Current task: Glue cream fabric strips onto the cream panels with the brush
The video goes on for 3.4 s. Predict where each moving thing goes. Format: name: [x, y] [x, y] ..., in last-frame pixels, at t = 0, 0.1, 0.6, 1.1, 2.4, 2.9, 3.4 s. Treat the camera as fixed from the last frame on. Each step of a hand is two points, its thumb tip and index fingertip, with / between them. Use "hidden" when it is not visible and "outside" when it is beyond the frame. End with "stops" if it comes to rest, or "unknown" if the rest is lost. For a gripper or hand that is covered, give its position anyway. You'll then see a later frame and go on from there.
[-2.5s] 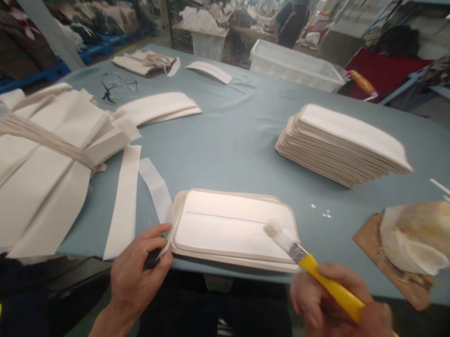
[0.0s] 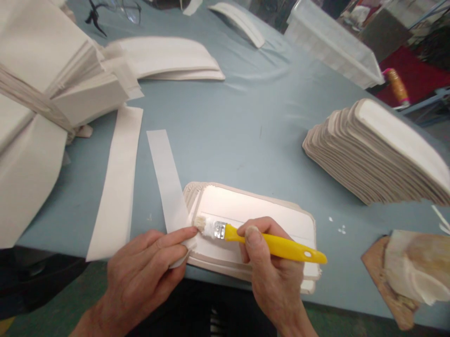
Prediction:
yellow-handled glue brush: [260, 242] [267, 243] [274, 241] [268, 242] [354, 290] [379, 296] [383, 311]
right hand: [246, 227]/[238, 243] [252, 227]/[243, 243] [261, 225]/[250, 239] [254, 224]/[246, 234] [339, 272]/[326, 279] [368, 279]/[352, 279] [357, 283]/[337, 283]

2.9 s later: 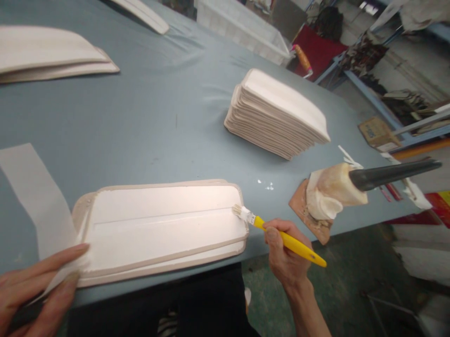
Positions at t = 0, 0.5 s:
yellow-handled glue brush: [278, 235] [239, 252]
right hand: [269, 225]/[263, 231] [224, 237]/[217, 244]

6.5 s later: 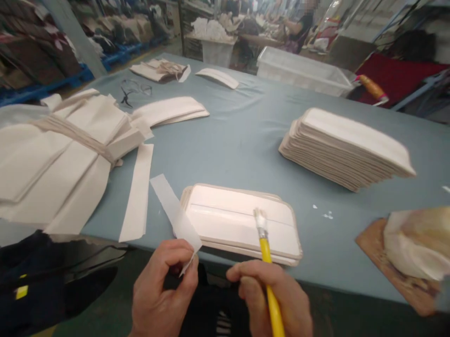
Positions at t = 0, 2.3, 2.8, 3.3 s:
yellow-handled glue brush: [269, 271] hidden hidden [308, 257]
translucent white fabric strip: [175, 215] hidden hidden [225, 229]

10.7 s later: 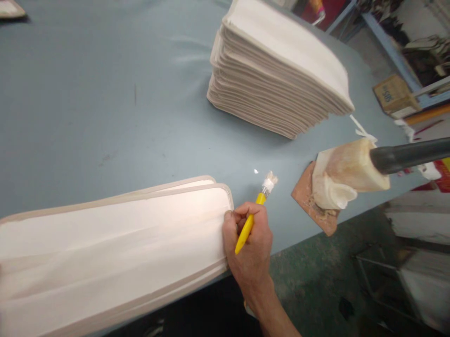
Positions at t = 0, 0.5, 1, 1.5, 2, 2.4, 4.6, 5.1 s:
translucent white fabric strip: [130, 246] [143, 250] [147, 254] [148, 249] [148, 244] [147, 243] [134, 244] [142, 244]
right hand: [229, 213]/[233, 215] [226, 213]/[240, 214] [225, 213]/[242, 213] [222, 213]/[241, 214] [222, 212]/[241, 215] [219, 211]/[242, 214] [227, 206]/[235, 207] [244, 209]/[241, 209]

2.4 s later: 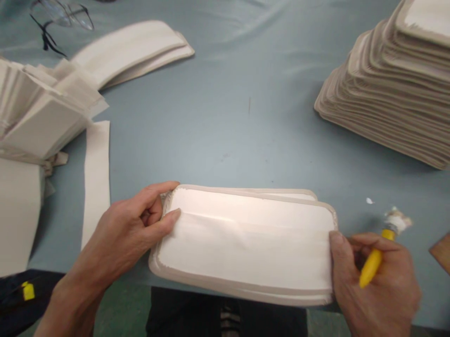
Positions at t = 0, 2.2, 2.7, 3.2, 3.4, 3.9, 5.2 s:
yellow-handled glue brush: [382, 247] [381, 241] [394, 247] [399, 248] [379, 242] [383, 246] [379, 244]
right hand: [333, 230]/[352, 243] [337, 227]/[348, 232] [369, 239]/[363, 238] [334, 231]/[351, 237] [333, 232]/[351, 238] [327, 236]/[352, 239] [331, 239]/[347, 241]

